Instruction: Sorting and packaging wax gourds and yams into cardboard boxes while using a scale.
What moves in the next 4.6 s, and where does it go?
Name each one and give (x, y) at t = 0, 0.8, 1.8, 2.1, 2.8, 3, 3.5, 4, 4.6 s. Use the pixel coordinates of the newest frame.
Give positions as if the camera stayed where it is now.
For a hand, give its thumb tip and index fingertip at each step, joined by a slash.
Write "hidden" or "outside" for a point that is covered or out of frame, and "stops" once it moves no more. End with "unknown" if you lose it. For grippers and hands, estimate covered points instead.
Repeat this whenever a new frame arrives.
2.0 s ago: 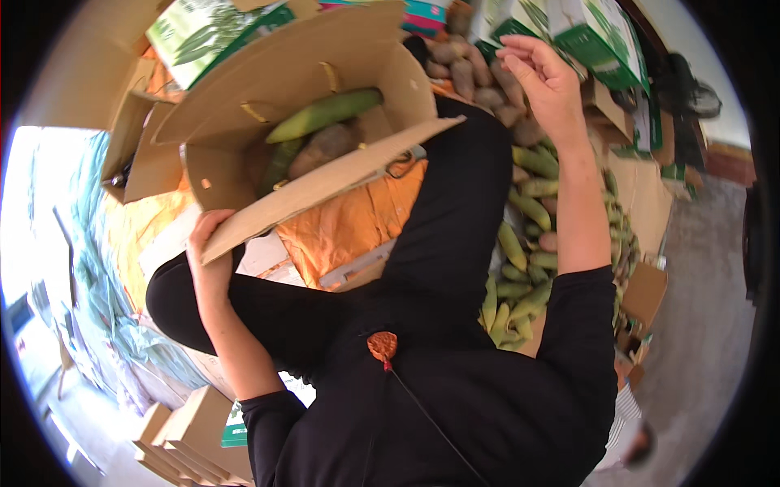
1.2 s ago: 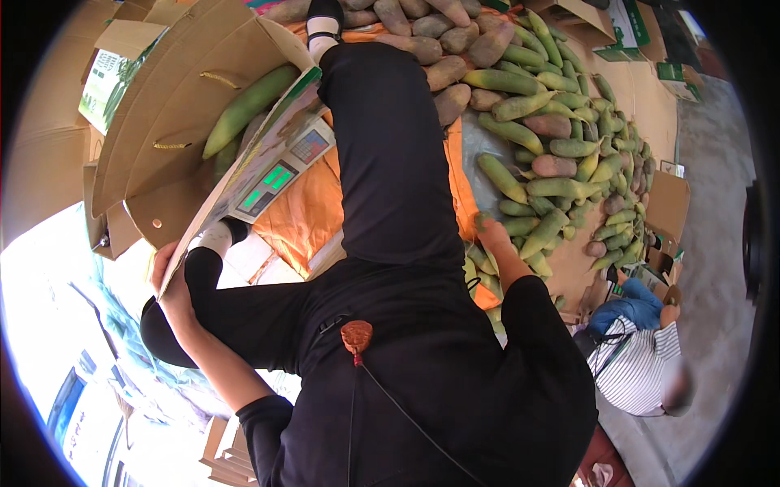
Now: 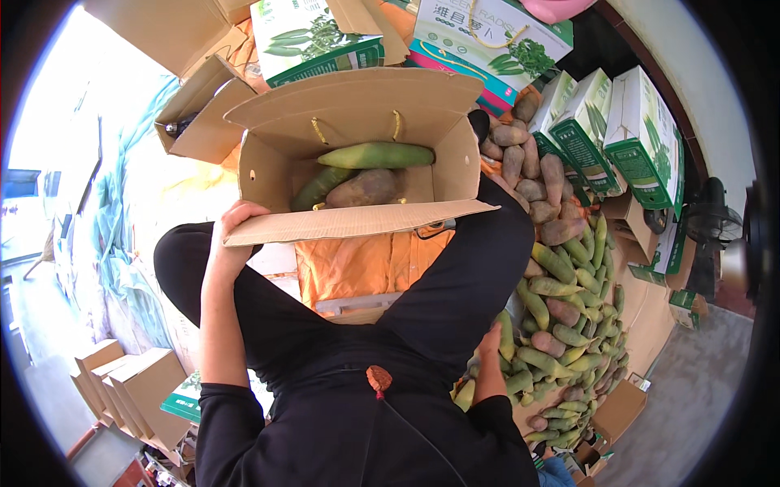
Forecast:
short green wax gourd: hidden (360, 149) (323, 175) stops
plump green wax gourd with a long stem: hidden hidden hidden (519, 375) (519, 375) (495, 351) (493, 346) (593, 181) (436, 160)
right hand: (476, 326)/(489, 321) (359, 187)/(350, 130) (494, 316)/(499, 311) (436, 364)/(440, 357) (456, 376)/(459, 376) (475, 380)/(477, 378) (524, 349)/(519, 350) (683, 234)/(668, 233) (494, 96)/(481, 108)

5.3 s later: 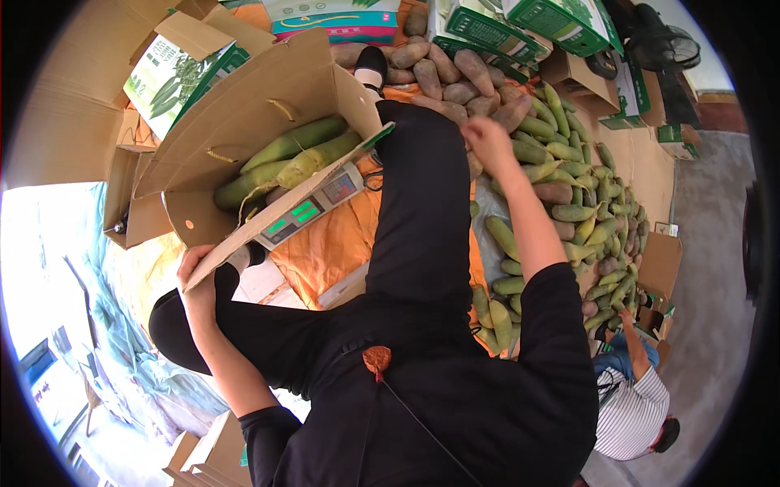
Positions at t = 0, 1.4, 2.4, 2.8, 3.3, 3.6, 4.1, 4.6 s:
open cardboard box with yellow handles: (262, 152) (257, 164) (255, 167) (254, 168) (255, 159) (262, 156) (267, 152) (268, 164)
tapered green wax gourd: hidden hidden (480, 59) (324, 87) (300, 143) stops
right hand: (464, 127)/(463, 130) (457, 212)/(449, 205) (558, 32)/(544, 8) (311, 32)/(290, 32) (374, 72)/(363, 60) (477, 158)/(475, 152) (474, 258)/(476, 253) (488, 241)/(497, 214)

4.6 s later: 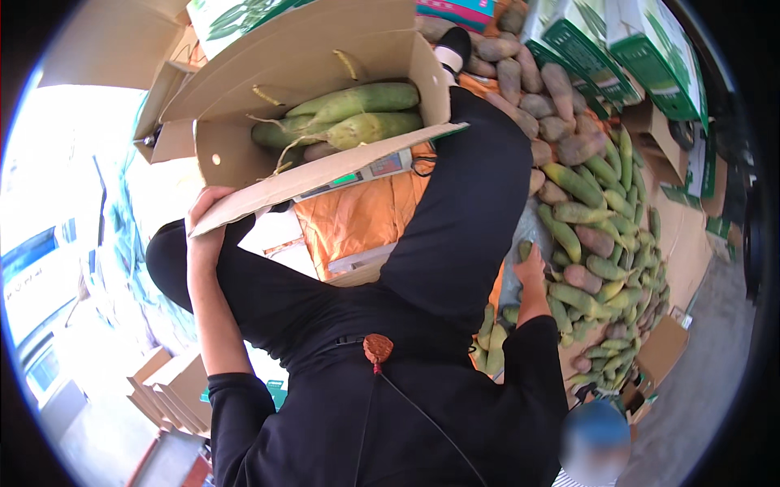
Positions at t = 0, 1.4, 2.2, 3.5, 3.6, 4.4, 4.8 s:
open cardboard box with yellow handles: (317, 116) (293, 112) (288, 113) (288, 113) (288, 113) (315, 109) (317, 113)
long curved green wax gourd: (525, 252) (554, 263) (632, 93) (300, 150) stops
left hand: (229, 205)/(230, 193) (197, 198)/(197, 179) (208, 190)/(209, 174) (196, 189)/(198, 175) (191, 189)/(192, 173) (231, 159)/(229, 142) (237, 152)/(237, 141)
right hand: (517, 263)/(535, 240) (547, 265)/(565, 249) (698, 170)/(717, 150) (471, 40)/(471, 31) (458, 58)/(463, 52) (437, 75)/(441, 65) (435, 74)/(441, 63)

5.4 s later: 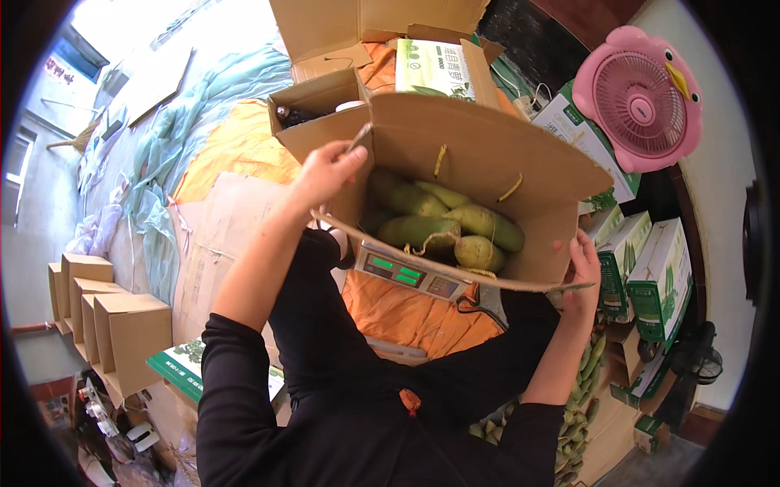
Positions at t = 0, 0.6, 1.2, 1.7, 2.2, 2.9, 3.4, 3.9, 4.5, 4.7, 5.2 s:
open cardboard box with yellow handles: (463, 201) (228, 180) (226, 335) (214, 343) (238, 346) stops
left hand: (363, 153)/(359, 154) (146, 197)/(160, 195) (173, 334)/(177, 332) (172, 341)/(172, 340) (162, 264)/(160, 245) (313, 268)/(310, 257) (319, 215)/(317, 212) (375, 165)/(380, 157) (388, 189)/(390, 178) (389, 189)/(390, 179) (370, 191)/(373, 179)
right hand: (575, 238)/(572, 228) (365, 134)/(377, 122) (266, 305)/(280, 300) (267, 320)/(272, 312) (246, 286)/(247, 276) (569, 250)/(567, 241) (601, 317)/(604, 315) (631, 328)/(635, 332) (639, 321)/(641, 329) (645, 310)/(644, 312) (662, 322)/(665, 314)

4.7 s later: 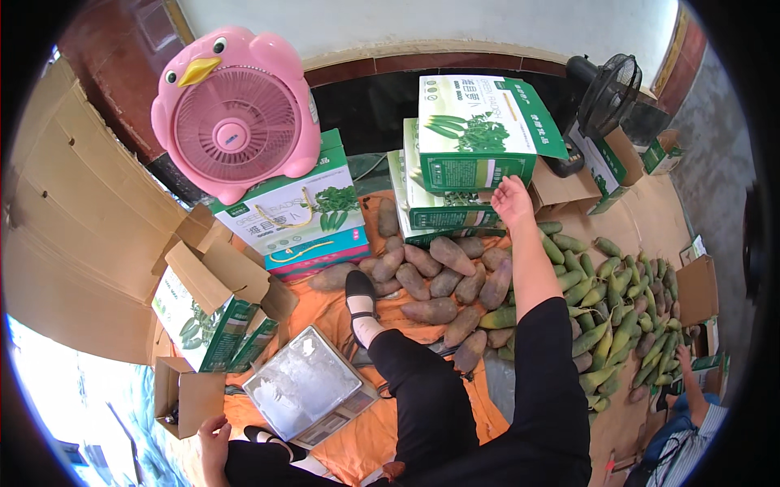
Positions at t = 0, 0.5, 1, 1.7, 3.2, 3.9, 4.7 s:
green and white cardboard box: (481, 134) (446, 184) (317, 358) (269, 387) (260, 386) stops
left hand: (226, 427)/(223, 418) (222, 439)/(217, 429) (209, 455)/(205, 445) (290, 470)/(258, 449) (290, 432)/(289, 425) (288, 431)/(282, 424) (287, 432)/(281, 424)
right hand: (505, 177)/(508, 175) (488, 221)/(496, 186) (338, 438)/(345, 382) (307, 486)/(281, 456) (403, 423)/(390, 402) (477, 448)/(478, 443) (470, 463)/(468, 454)

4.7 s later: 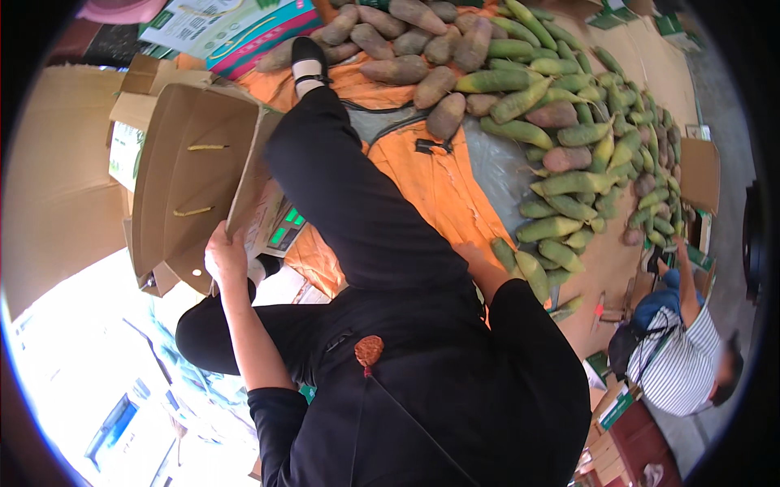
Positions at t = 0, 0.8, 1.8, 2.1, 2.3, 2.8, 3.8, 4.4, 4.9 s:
green and white cardboard box: (201, 183) (193, 195) (216, 180) (214, 185) (215, 182) (219, 184) (212, 187) (210, 185) (215, 189)
pale green wax gourd: hidden hidden (471, 85) (241, 99) (219, 162) hidden hidden (276, 178) (276, 178)
long green wax gourd with a pointed tip: (503, 254) (503, 254) (503, 254) (503, 254) (503, 254) (503, 254) (503, 254) (492, 224) (480, 194)
left hand: (239, 231)/(232, 223) (229, 237)/(224, 231) (247, 232)/(243, 230) (245, 234)/(243, 233) (245, 233)/(245, 234) (244, 242)/(243, 237) (233, 243)/(227, 235) (238, 242)/(234, 238) (243, 240)/(240, 235)
right hand: (457, 265)/(454, 254) (466, 254)/(467, 258) (489, 102)/(506, 74) (244, 116)/(226, 60) (217, 176)/(194, 152) (257, 182)/(257, 178) (507, 243)/(507, 230) (500, 249)/(500, 246) (502, 193)/(502, 174)

